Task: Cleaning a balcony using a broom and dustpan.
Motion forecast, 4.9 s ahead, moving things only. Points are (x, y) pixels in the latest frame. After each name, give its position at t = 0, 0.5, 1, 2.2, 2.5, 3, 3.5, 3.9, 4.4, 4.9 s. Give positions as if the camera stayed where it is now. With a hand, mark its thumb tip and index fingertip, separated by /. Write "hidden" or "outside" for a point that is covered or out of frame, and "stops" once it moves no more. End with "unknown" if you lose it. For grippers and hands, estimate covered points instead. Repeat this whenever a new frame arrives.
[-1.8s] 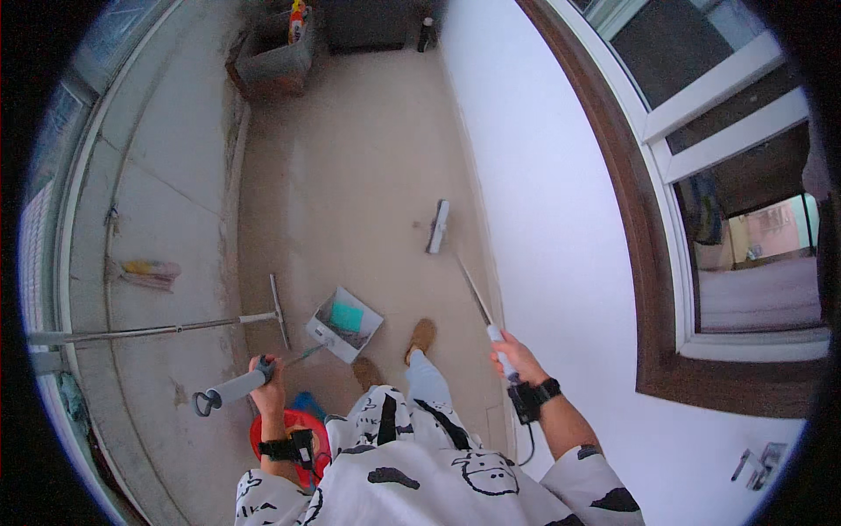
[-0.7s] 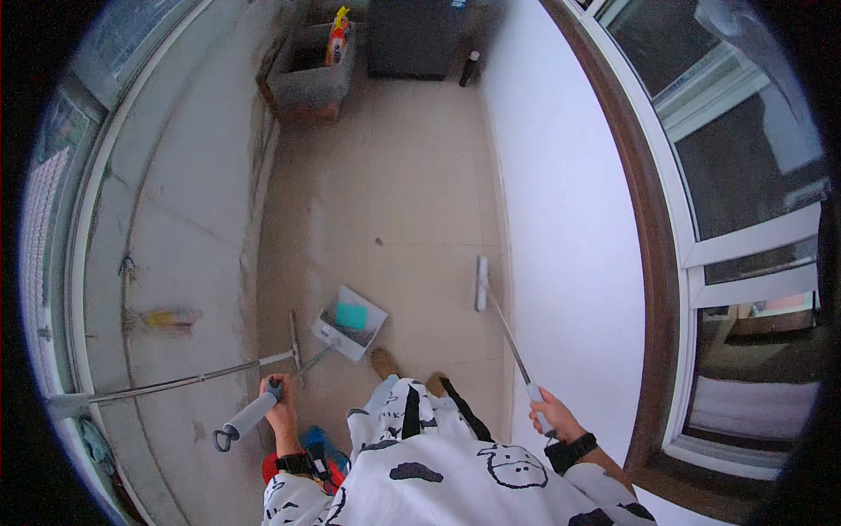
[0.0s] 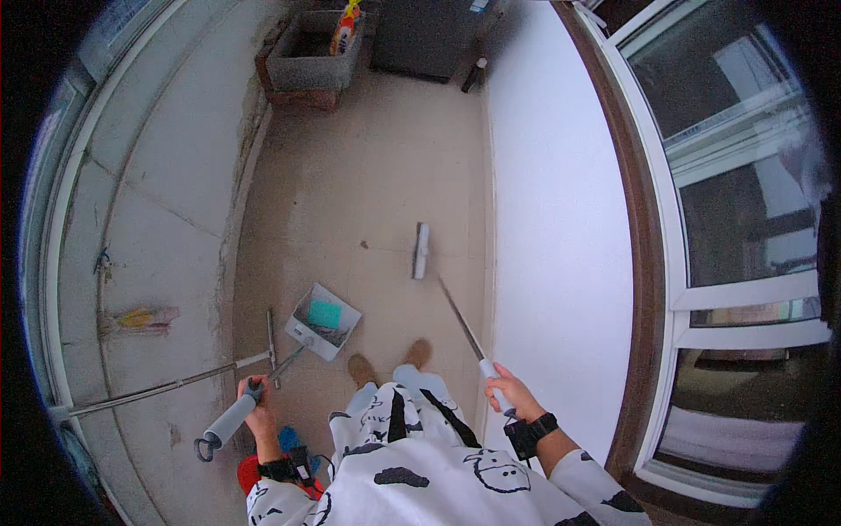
grey long-handled broom: (459, 316) (484, 261) (518, 188) (477, 118) (468, 102) (444, 72) (470, 120) (440, 80) (408, 127) (325, 90)
grey long-handled dustpan: (322, 323) (332, 279) (349, 236) (349, 166) (360, 155) (359, 164) (372, 139) (362, 127) (332, 165) (315, 198)
left hand: (263, 382)/(260, 380) (265, 365)/(258, 367) (272, 332)/(264, 332) (291, 243)/(283, 245) (295, 222)/(286, 224) (292, 228)/(279, 227) (305, 199)/(291, 200) (317, 208)/(312, 214) (313, 247)/(309, 253) (317, 297)/(312, 305)
right hand: (490, 381)/(488, 365) (512, 304)/(511, 292) (537, 228)/(533, 223) (508, 152)/(505, 146) (522, 134)/(515, 130) (464, 101)/(464, 95) (530, 155)/(522, 149) (478, 111)/(471, 104) (476, 147)/(464, 138) (357, 110)/(352, 105)

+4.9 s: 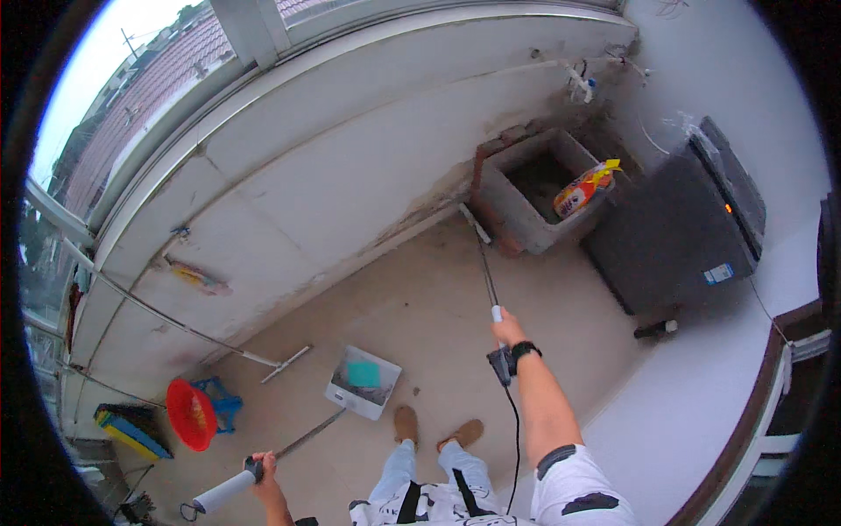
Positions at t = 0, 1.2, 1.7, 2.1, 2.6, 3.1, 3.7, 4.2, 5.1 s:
grey long-handled broom: (488, 274) (443, 323) (446, 333) (476, 389) (534, 423) (445, 432) (444, 444) (421, 409) (301, 388)
grey long-handled dustpan: (361, 384) (352, 390) (354, 394) (346, 401) (341, 409) (345, 405) (338, 404) (326, 406) (331, 419)
left hand: (268, 458)/(260, 457) (279, 472)/(274, 473) (279, 475)/(274, 476) (272, 477)/(269, 478) (269, 483)/(262, 480) (273, 482)/(273, 482) (256, 482)/(258, 484) (267, 491)/(269, 492) (277, 511)/(277, 512)
right hand: (494, 329)/(498, 313) (491, 380)/(489, 359) (487, 399)/(489, 376) (533, 464)/(538, 439) (547, 484)/(552, 472) (472, 498)/(474, 490) outside/(526, 508) (488, 467)/(491, 446) (347, 395)/(350, 395)

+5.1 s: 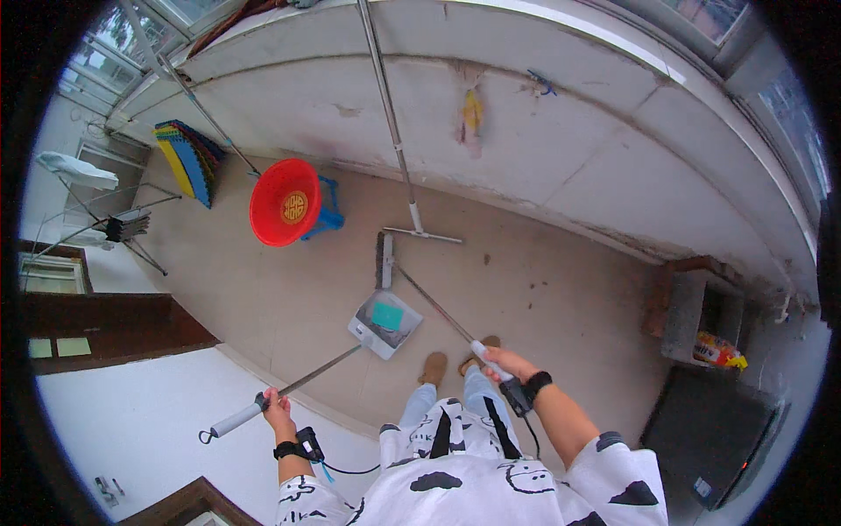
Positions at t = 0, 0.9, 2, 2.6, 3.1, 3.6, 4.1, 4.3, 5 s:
grey long-handled broom: (438, 309) (538, 328) (390, 190) (510, 270) (514, 278) (500, 270) (418, 262) (429, 261) (517, 328)
metal-handled floor squeegee: (392, 121) (392, 121) (208, 267) (210, 234) (284, 103) (343, 79) (354, 96) stops
left hand: (273, 388)/(270, 387) (381, 172)/(364, 161) (222, 221)/(220, 219) (245, 193)/(247, 191) (319, 102)/(316, 104) (342, 84)/(328, 79) (367, 336)/(365, 329) (365, 406)/(361, 399) (297, 379)/(288, 376)
right hand: (487, 358)/(481, 356) (592, 456)/(600, 452) (452, 233)/(448, 220) (562, 358)/(565, 349) (556, 376)/(563, 378) (572, 391)/(580, 371) (507, 317)/(504, 306) (506, 308)/(503, 297) (594, 409)/(595, 388)

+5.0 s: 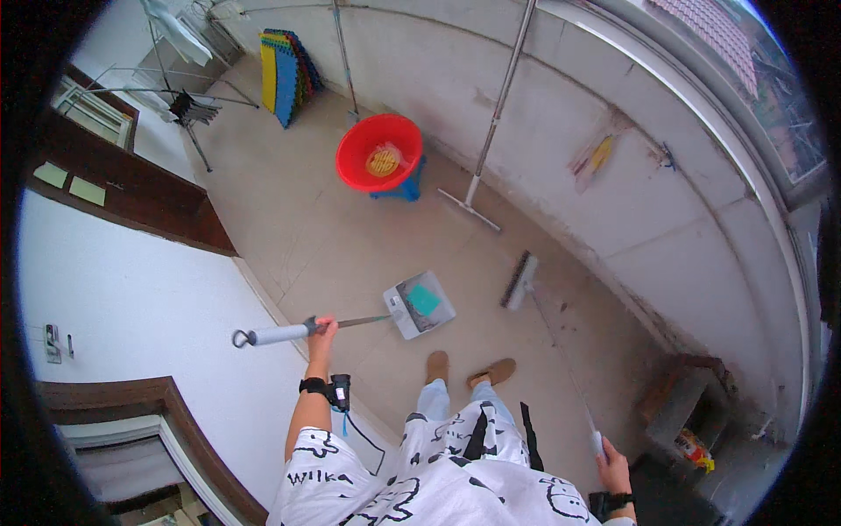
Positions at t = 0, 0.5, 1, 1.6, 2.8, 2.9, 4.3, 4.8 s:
grey long-handled broom: (562, 360) (388, 300) (403, 304) (501, 409) (554, 464) (559, 464) (546, 405) (527, 462)
grey long-handled dustpan: (418, 306) (393, 334) (362, 355) (385, 339) (417, 378) (418, 378) (416, 371) (406, 373)
left hand: (334, 325)/(324, 319) (285, 395)/(286, 396) (272, 413)/(274, 414) (282, 373)/(282, 377) (320, 410)/(315, 411) (320, 411)/(316, 411) (316, 409)/(315, 411) (302, 415)/(300, 417)
right hand: (600, 455)/(607, 437) (450, 351)/(450, 340) (451, 346)/(452, 341) (507, 495)/(516, 486) outside outside (552, 478)/(559, 459) outside/(552, 520)

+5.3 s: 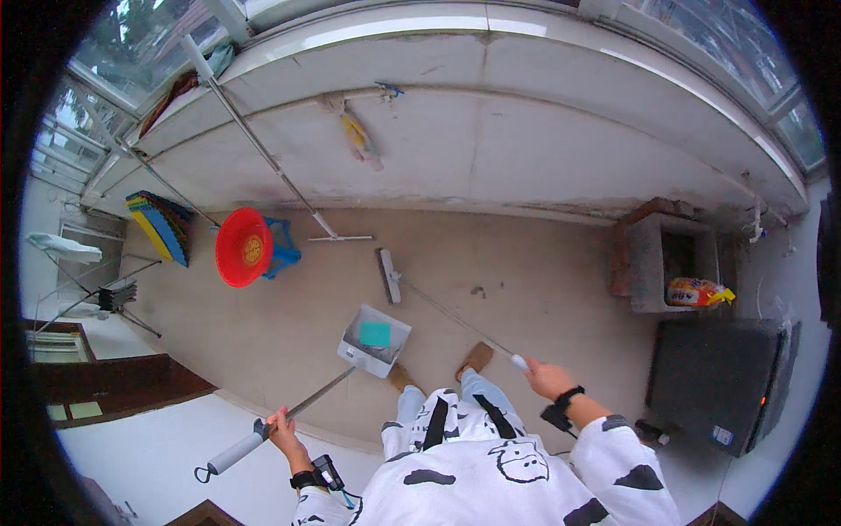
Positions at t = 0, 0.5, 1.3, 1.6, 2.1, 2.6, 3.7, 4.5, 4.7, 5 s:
grey long-handled broom: (455, 318) (525, 345) (548, 328) (561, 340) (575, 390) (528, 379) (493, 371) (502, 369) (507, 322) (485, 304)
grey long-handled dustpan: (372, 342) (368, 349) (394, 309) (415, 308) (441, 302) (438, 305) (424, 316) (422, 315) (417, 315) (394, 328)
left hand: (280, 411)/(280, 414) (283, 401)/(282, 406) (286, 376)/(288, 379) (309, 352)/(310, 356) (343, 323)/(342, 328) (363, 317)/(362, 320) (367, 318)/(363, 318) (360, 319)/(358, 321) (337, 335)/(336, 338) (292, 369)/(294, 374)
right hand: (531, 373)/(534, 364) (584, 407)/(587, 400) (620, 370)/(623, 357) (634, 411)/(639, 391) (560, 494)/(578, 480) (519, 460)/(528, 447) (521, 480)/(533, 458) (533, 464)/(544, 438) (544, 406)/(548, 381) (536, 367)/(534, 348)

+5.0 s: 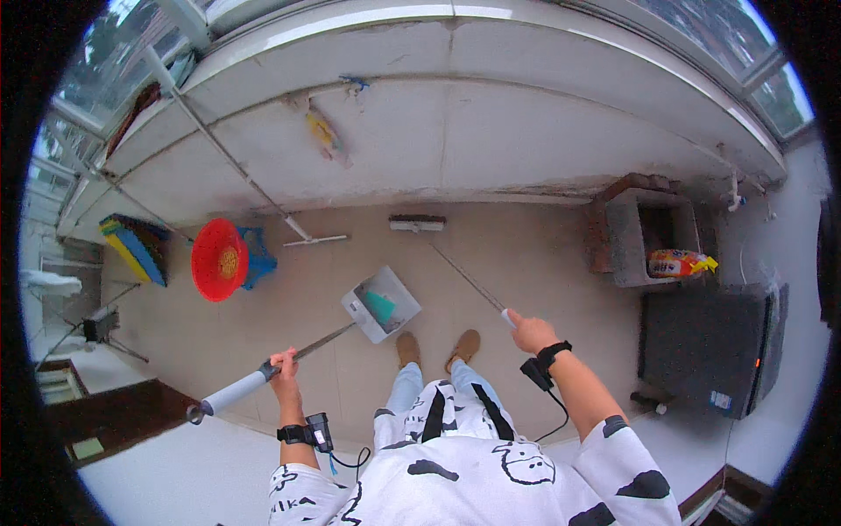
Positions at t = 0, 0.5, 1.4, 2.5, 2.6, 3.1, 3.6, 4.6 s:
grey long-handled broom: (465, 276) (493, 342) (442, 378) (608, 345) (619, 341) (619, 287) (608, 272) (591, 263)
grey long-handled dustpan: (380, 305) (358, 334) (366, 341) (471, 291) (485, 281) (507, 246) (493, 232) (476, 230)
left hand: (287, 354)/(289, 359) (290, 377)/(290, 380) (299, 374)/(301, 380) (342, 322)/(341, 324) (357, 307)/(358, 311) (392, 250)/(391, 257) (395, 240)/(392, 249) (388, 235)/(386, 242)
right hand: (519, 334)/(515, 315) (556, 410)/(556, 387) (501, 445)/(504, 423) (611, 431)/(615, 413) (614, 421)/(619, 406) (617, 352)/(620, 343) (612, 333)/(615, 324) (632, 340)/(629, 320)

